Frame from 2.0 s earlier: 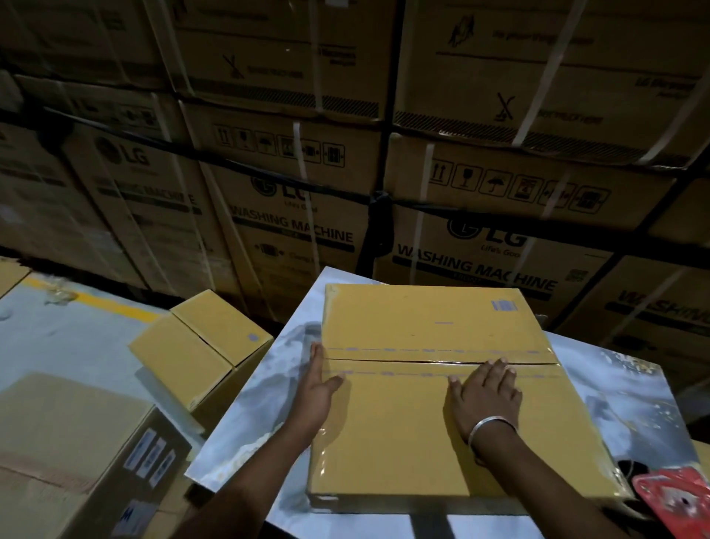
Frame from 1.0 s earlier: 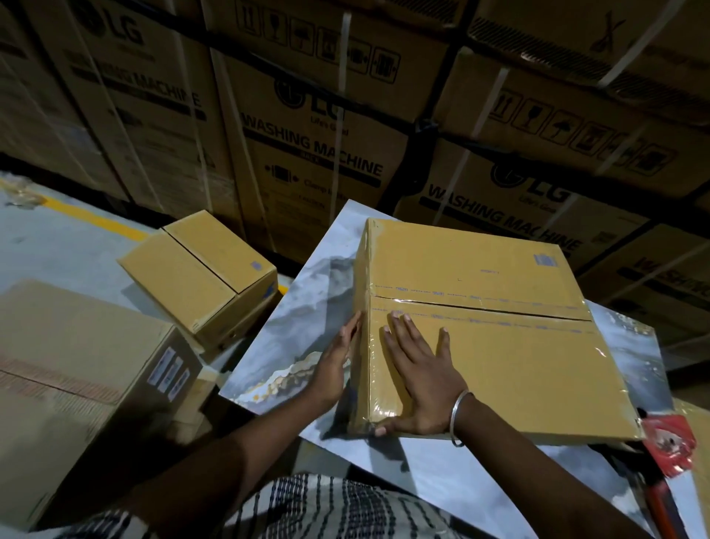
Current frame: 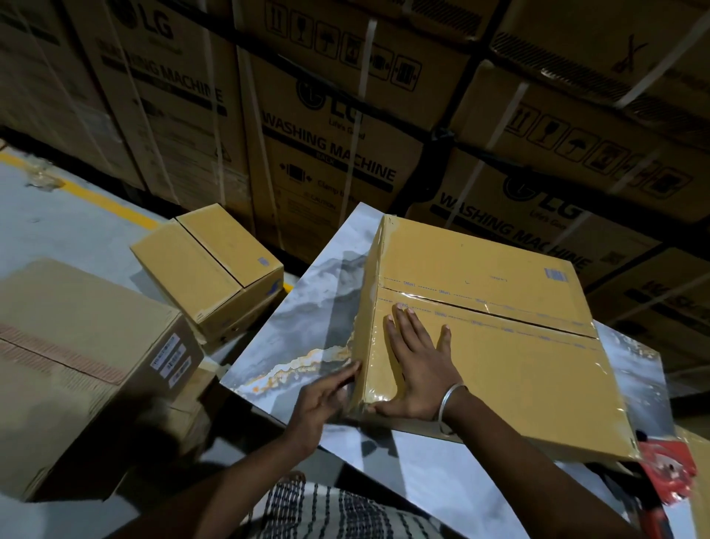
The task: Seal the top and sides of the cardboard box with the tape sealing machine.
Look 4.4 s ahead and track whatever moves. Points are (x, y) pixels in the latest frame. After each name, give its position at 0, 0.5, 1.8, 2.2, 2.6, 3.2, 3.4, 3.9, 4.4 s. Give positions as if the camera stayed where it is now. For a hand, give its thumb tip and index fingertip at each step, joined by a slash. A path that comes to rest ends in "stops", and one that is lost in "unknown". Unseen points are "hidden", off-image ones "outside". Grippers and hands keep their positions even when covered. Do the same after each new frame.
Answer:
left hand: (352, 382)/(355, 364) (365, 405)/(361, 369) (352, 380)/(358, 372) (377, 302)/(372, 280) (386, 293)/(375, 279) (403, 272)/(379, 245) (399, 255)/(382, 244) (397, 227)/(382, 229) (394, 215)/(385, 220)
right hand: (368, 405)/(389, 312) (365, 414)/(388, 314) (365, 411)/(381, 320) (378, 374)/(392, 311) (389, 339)/(418, 293) (413, 279)/(435, 257) stops

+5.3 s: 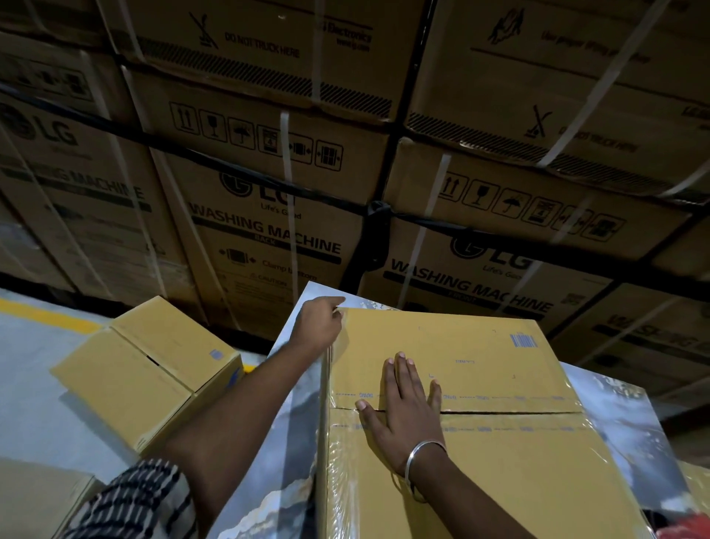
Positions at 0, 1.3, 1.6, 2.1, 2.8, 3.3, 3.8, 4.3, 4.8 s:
yellow cardboard box with clear tape: (460, 422) (399, 431) (404, 434) (401, 435) (559, 426) outside outside outside outside
left hand: (338, 311)/(340, 297) (268, 470)/(246, 443) (311, 459)/(272, 436) (332, 434)/(288, 401) (494, 409)/(433, 397) outside outside outside outside
right hand: (364, 399)/(391, 357) (376, 436)/(377, 411) (396, 464)/(403, 435) (487, 492)/(528, 537) outside outside outside outside outside

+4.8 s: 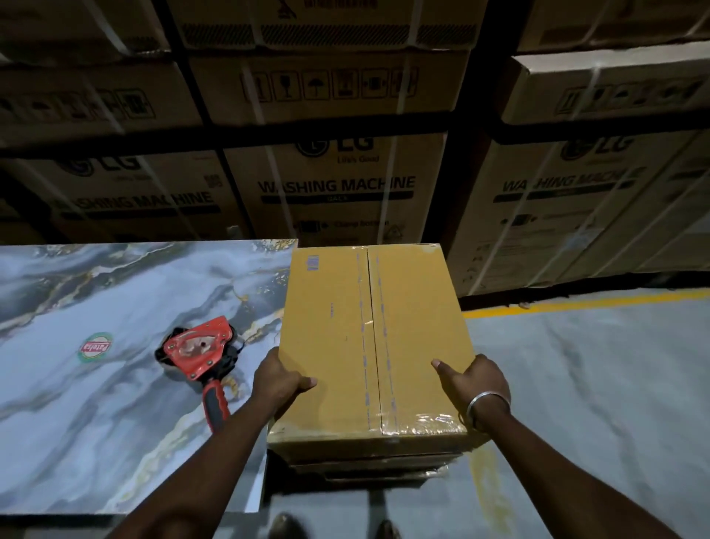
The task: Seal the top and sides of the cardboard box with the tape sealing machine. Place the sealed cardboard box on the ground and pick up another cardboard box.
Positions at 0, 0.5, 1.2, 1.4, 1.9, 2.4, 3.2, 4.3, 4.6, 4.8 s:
yellow cardboard box with clear tape: (374, 345) (377, 345) (378, 349) (138, 354) stops
left hand: (317, 381)/(292, 358) (319, 398)/(300, 369) (334, 395)/(314, 358) (322, 406)/(307, 365) (119, 439)/(118, 406) outside outside outside outside outside
right hand: (434, 358)/(466, 374) (437, 372)/(469, 383) (408, 390)/(429, 367) (397, 390)/(416, 370) (165, 418)/(192, 408) outside outside outside outside outside

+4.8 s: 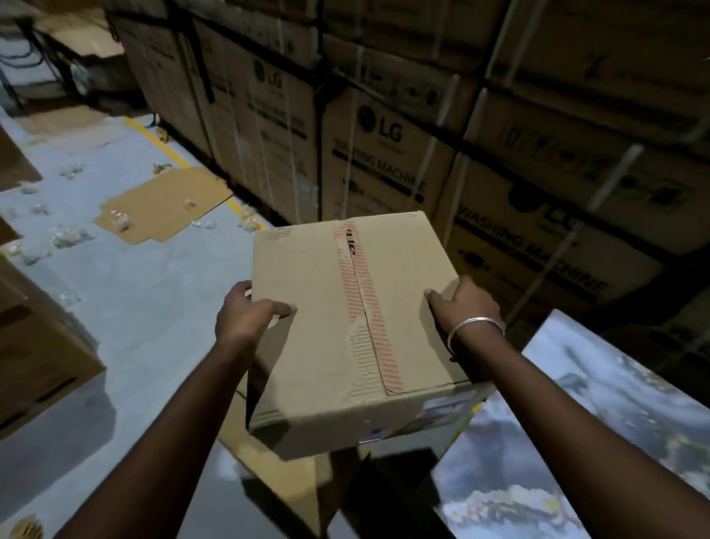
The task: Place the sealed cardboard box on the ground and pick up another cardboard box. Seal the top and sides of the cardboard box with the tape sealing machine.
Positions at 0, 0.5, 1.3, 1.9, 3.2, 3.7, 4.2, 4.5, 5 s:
brown cardboard box with red-striped seam: (361, 322) (599, 409) outside outside outside outside outside stops
left hand: (296, 308)/(266, 288) (596, 386)/(553, 345) outside outside outside outside outside outside outside
right hand: (429, 288)/(453, 291) outside outside outside outside outside outside outside outside

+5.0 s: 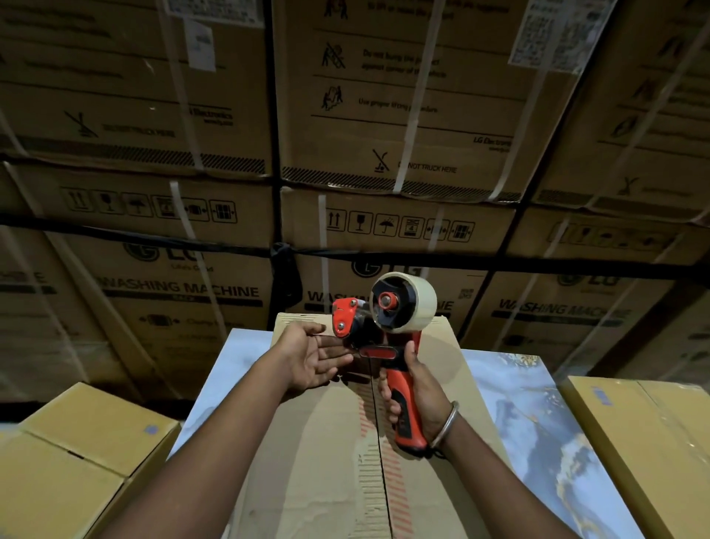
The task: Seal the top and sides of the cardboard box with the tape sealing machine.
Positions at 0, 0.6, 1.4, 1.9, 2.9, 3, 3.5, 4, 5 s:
brown cardboard box with red-striped seam: (372, 436) (372, 436) (372, 436) (372, 436) (375, 438) (379, 440) (379, 440) (381, 406) (376, 398)
red handheld tape dispenser: (388, 326) (401, 317) (400, 312) (392, 303) (380, 312) (378, 326) (376, 344) (381, 305) (395, 338)
left hand: (323, 328)/(346, 343) (346, 322)/(350, 330) (351, 303)/(356, 308) (359, 301)/(357, 306) (355, 312)/(349, 321) (355, 312)/(346, 315) (360, 342)/(370, 326) (361, 321)/(369, 290) (372, 335)/(380, 311)
right hand: (406, 341)/(381, 382) (411, 338)/(391, 384) (400, 338)/(385, 386) (393, 326)/(377, 365) (387, 330)/(374, 366) (386, 346)/(370, 380) (382, 359)/(370, 406) (388, 322)/(377, 347) (407, 356)/(400, 392)

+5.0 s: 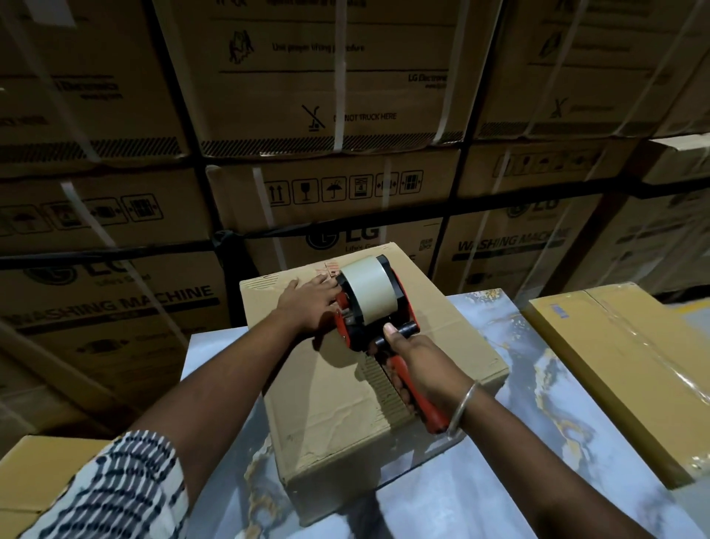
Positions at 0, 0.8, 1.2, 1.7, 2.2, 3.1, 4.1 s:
brown cardboard box with red-striped seam: (361, 367) (361, 353) (358, 340) (355, 341) (353, 330) (357, 320) (374, 323)
red handheld tape dispenser: (374, 309) (397, 333) (393, 314) (419, 345) (418, 328) (443, 375) (461, 420)
left hand: (345, 308)/(347, 280) (370, 322)/(368, 291) (362, 308)/(360, 280) (372, 304)/(371, 278) (387, 316)/(390, 295) (406, 333)/(413, 300) (418, 338)/(442, 327)
right hand: (387, 322)/(387, 361) (412, 351)/(417, 398) (405, 330)/(412, 371) (436, 371)/(431, 406) (433, 352)/(432, 389) (455, 406)/(449, 422) (472, 448)/(469, 477)

